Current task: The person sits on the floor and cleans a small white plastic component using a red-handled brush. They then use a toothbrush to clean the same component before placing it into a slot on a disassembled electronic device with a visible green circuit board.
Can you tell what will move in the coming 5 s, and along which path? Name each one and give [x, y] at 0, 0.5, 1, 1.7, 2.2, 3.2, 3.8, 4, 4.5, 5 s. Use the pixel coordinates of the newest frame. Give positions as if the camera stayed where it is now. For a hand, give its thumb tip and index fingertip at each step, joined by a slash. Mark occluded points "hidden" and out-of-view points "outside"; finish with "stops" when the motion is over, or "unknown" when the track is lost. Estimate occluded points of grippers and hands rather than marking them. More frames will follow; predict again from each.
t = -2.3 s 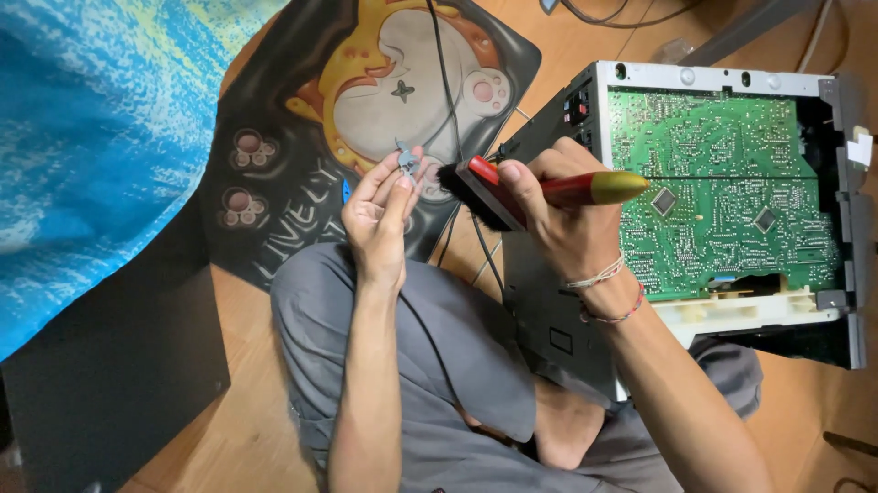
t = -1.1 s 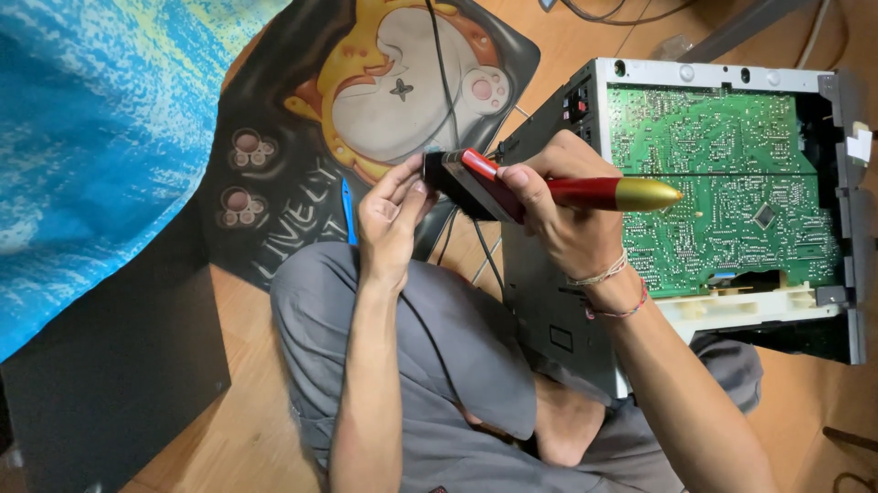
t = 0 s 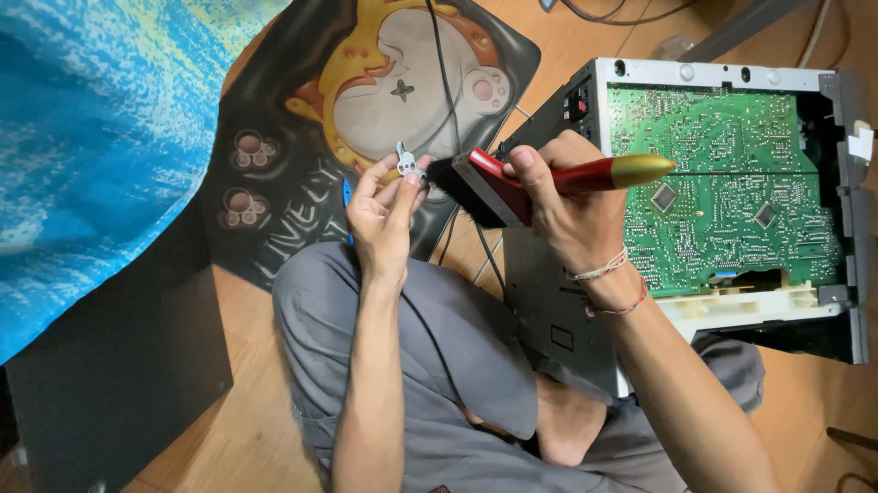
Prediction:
red-handled paintbrush: [538, 185] [546, 183] [547, 189] [529, 193] [532, 188] [528, 188] [528, 186] [536, 181] [509, 193] [513, 190]
small white plastic component: [406, 162] [431, 162] [416, 164] [411, 162] [418, 167] [427, 173] [432, 188] [441, 182] [434, 170] [428, 159]
left hand: [416, 177]/[403, 155] [418, 177]/[421, 160] [428, 182]/[410, 162] [419, 191]/[407, 168] [425, 188]/[408, 158] [433, 193]/[409, 167] [446, 204]/[428, 167] [444, 200]/[420, 167] [447, 203]/[421, 159] [422, 198]/[408, 162]
right hand: [515, 144]/[520, 189] [524, 142]/[519, 181] [528, 149]/[510, 173] [500, 166]/[512, 201] [502, 156]/[517, 195] [500, 158]/[519, 196] [490, 166]/[501, 179] [513, 154]/[505, 174] [493, 181]/[497, 191] [500, 168]/[502, 189]

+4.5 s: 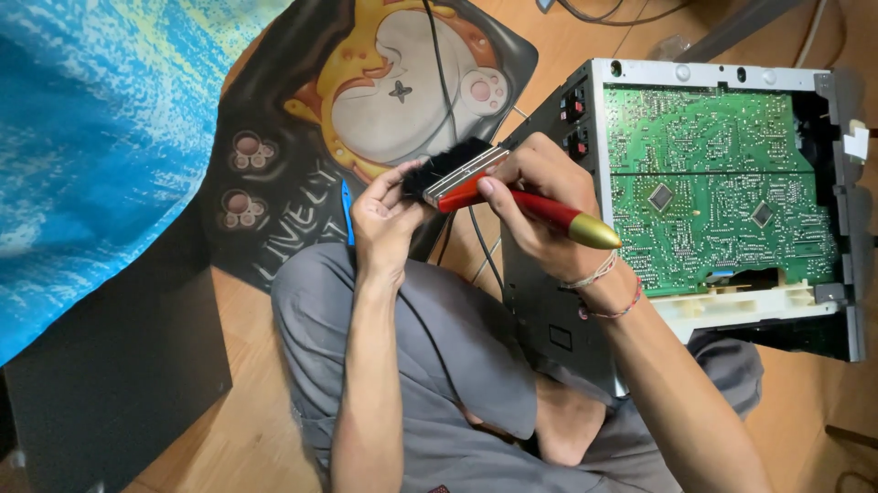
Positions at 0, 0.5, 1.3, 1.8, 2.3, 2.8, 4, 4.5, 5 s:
red-handled paintbrush: [501, 193] [505, 190] [518, 182] [524, 178] [518, 188] [518, 190] [539, 178] [507, 197] [529, 181]
small white plastic component: [429, 171] [422, 160] hidden hidden [402, 162] [415, 161] [412, 168] [412, 174] [413, 181]
left hand: [442, 203]/[415, 161] [417, 199]/[402, 164] [428, 193]/[420, 170] [432, 191]/[424, 162] [414, 189]/[401, 151] [421, 190]/[414, 156] [424, 186]/[395, 160] [440, 208]/[423, 169] [428, 192]/[413, 171]
right hand: [485, 181]/[489, 191] [491, 168]/[494, 189] [496, 159]/[497, 183] [503, 151]/[493, 165] [492, 158]/[500, 199] [492, 164]/[495, 202] [534, 135]/[511, 169] [500, 175]/[490, 170] [530, 154]/[519, 149]

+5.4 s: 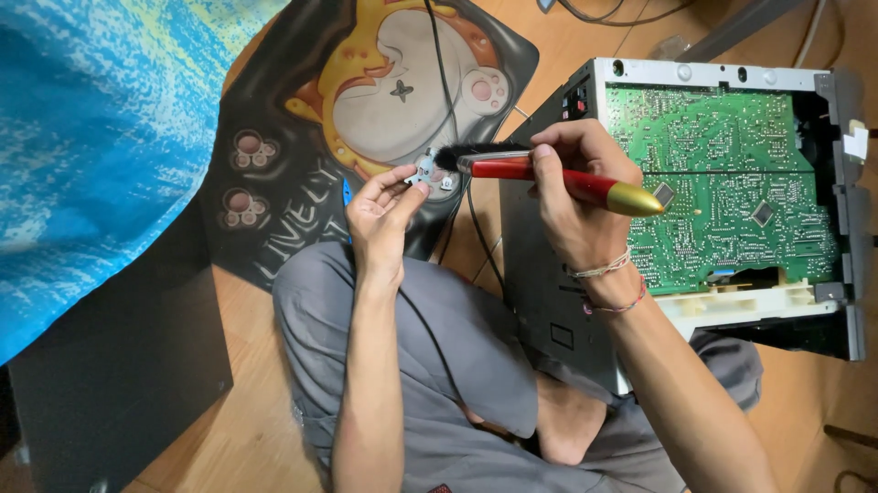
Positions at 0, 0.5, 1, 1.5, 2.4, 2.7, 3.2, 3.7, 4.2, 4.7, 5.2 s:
red-handled paintbrush: [540, 173] [541, 176] [535, 181] [545, 176] [526, 189] [542, 181] [551, 178] [537, 188] [542, 190] [533, 209] [542, 203]
small white plastic component: [424, 168] [419, 171] [422, 170] [429, 184] [433, 183] [434, 182] [426, 179] [426, 162] [434, 164] [441, 167] [444, 174]
left hand: [428, 187]/[412, 165] [426, 183]/[410, 165] [433, 191]/[416, 163] [415, 177]/[414, 169] [408, 173]/[423, 180] [421, 175]/[426, 179] [413, 174]/[417, 172] [419, 178]/[415, 172] [431, 181]/[425, 179] [437, 187]/[432, 181] [452, 195]/[445, 186]
right hand: [545, 146]/[532, 142] [538, 150]/[528, 147] [532, 156]/[523, 153] [545, 149]/[537, 146] [533, 163]/[519, 159] [542, 153]/[535, 147] [577, 158]/[524, 169] [548, 151]/[519, 183] [543, 149]/[519, 185] [480, 211]/[491, 164] [492, 197]/[494, 181]

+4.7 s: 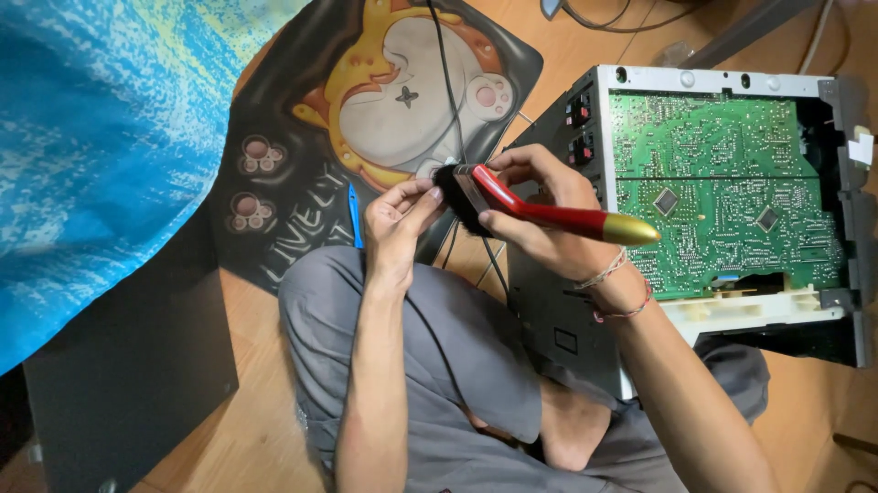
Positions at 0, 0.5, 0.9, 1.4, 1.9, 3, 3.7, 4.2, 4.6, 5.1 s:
red-handled paintbrush: [535, 212] [543, 206] [550, 199] [550, 198] [523, 224] [554, 196] [515, 224] [542, 202] [532, 211] [518, 221]
small white plastic component: [443, 170] [446, 177] [439, 172] [430, 165] [422, 159] hidden [421, 161] stops
left hand: [439, 190]/[434, 185] [454, 198]/[447, 189] [450, 194]/[442, 188] [451, 195]/[443, 187] [421, 182]/[417, 173] [462, 210]/[455, 197] [420, 182]/[416, 174] [459, 208]/[453, 196] [443, 194]/[439, 183] [425, 181]/[419, 172]
right hand: [482, 215]/[493, 167] [493, 200]/[496, 184] [495, 186]/[498, 164] [499, 179]/[501, 147] [479, 214]/[474, 181] [499, 175]/[507, 139] [473, 226]/[471, 186] [489, 187]/[499, 146] [482, 199]/[486, 160] [479, 223]/[479, 185]

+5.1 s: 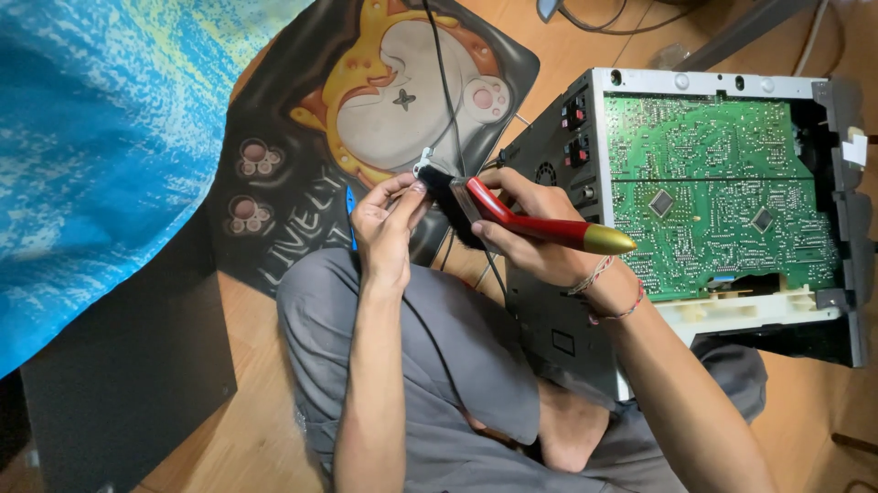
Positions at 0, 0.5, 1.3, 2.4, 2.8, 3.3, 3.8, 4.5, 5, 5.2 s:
red-handled paintbrush: [516, 223] [513, 223] [517, 220] [526, 217] [518, 224] [522, 219] [546, 202] [521, 218] [523, 218] [537, 210]
small white plastic component: [423, 163] [421, 163] hidden [434, 159] [416, 165] [437, 168] hidden hidden [428, 178] [428, 185]
left hand: [423, 184]/[417, 174] [421, 184]/[414, 179] [436, 187]/[433, 182] [435, 190]/[424, 174] [421, 182]/[408, 169] [434, 189]/[426, 175] [460, 211]/[454, 192] [438, 193]/[430, 174] [428, 190]/[422, 178] [430, 196]/[408, 174]
right hand: [478, 226]/[477, 188] [479, 225]/[478, 188] [476, 221]/[475, 182] [476, 214]/[477, 179] [479, 228]/[479, 194] [476, 223]/[472, 182] [495, 182]/[503, 144] [473, 217]/[472, 178] [475, 218]/[477, 178] [482, 204]/[489, 161]

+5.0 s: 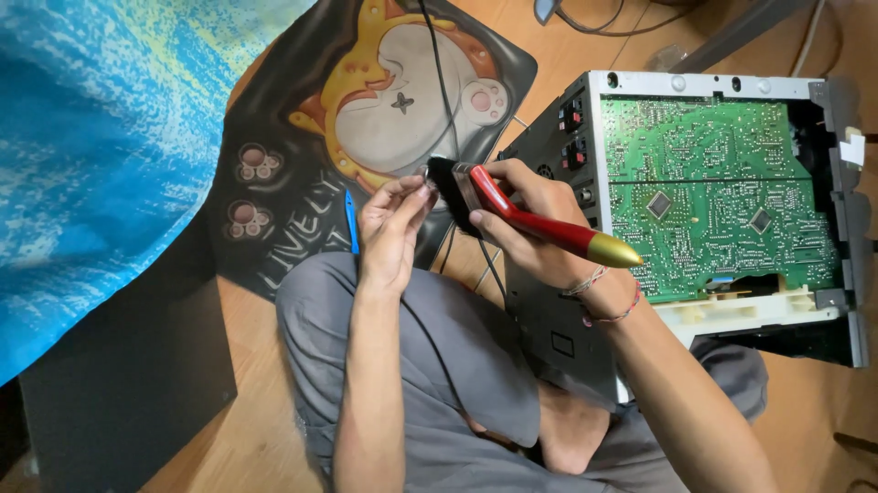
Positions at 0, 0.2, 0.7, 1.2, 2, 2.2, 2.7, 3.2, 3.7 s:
red-handled paintbrush: [521, 218] [535, 210] [514, 222] [517, 219] [518, 211] [529, 204] [537, 202] [507, 225] [480, 208]
small white plastic component: [427, 178] [427, 185] [414, 189] [417, 189] [429, 186] [435, 187] [430, 183] [406, 179] [415, 186]
left hand: [427, 190]/[420, 178] [429, 196]/[407, 174] [422, 195]/[396, 175] [422, 195]/[398, 176] [433, 195]/[413, 184] [427, 194]/[407, 183] [434, 193]/[417, 177] [400, 183]/[387, 172] [407, 191]/[386, 170]
right hand: [473, 218]/[475, 178] [480, 204]/[487, 161] [479, 231]/[475, 192] [477, 221]/[474, 183] [485, 214]/[486, 177] [491, 203]/[500, 166] [492, 196]/[501, 161] [474, 233]/[479, 199] [446, 239]/[473, 202]

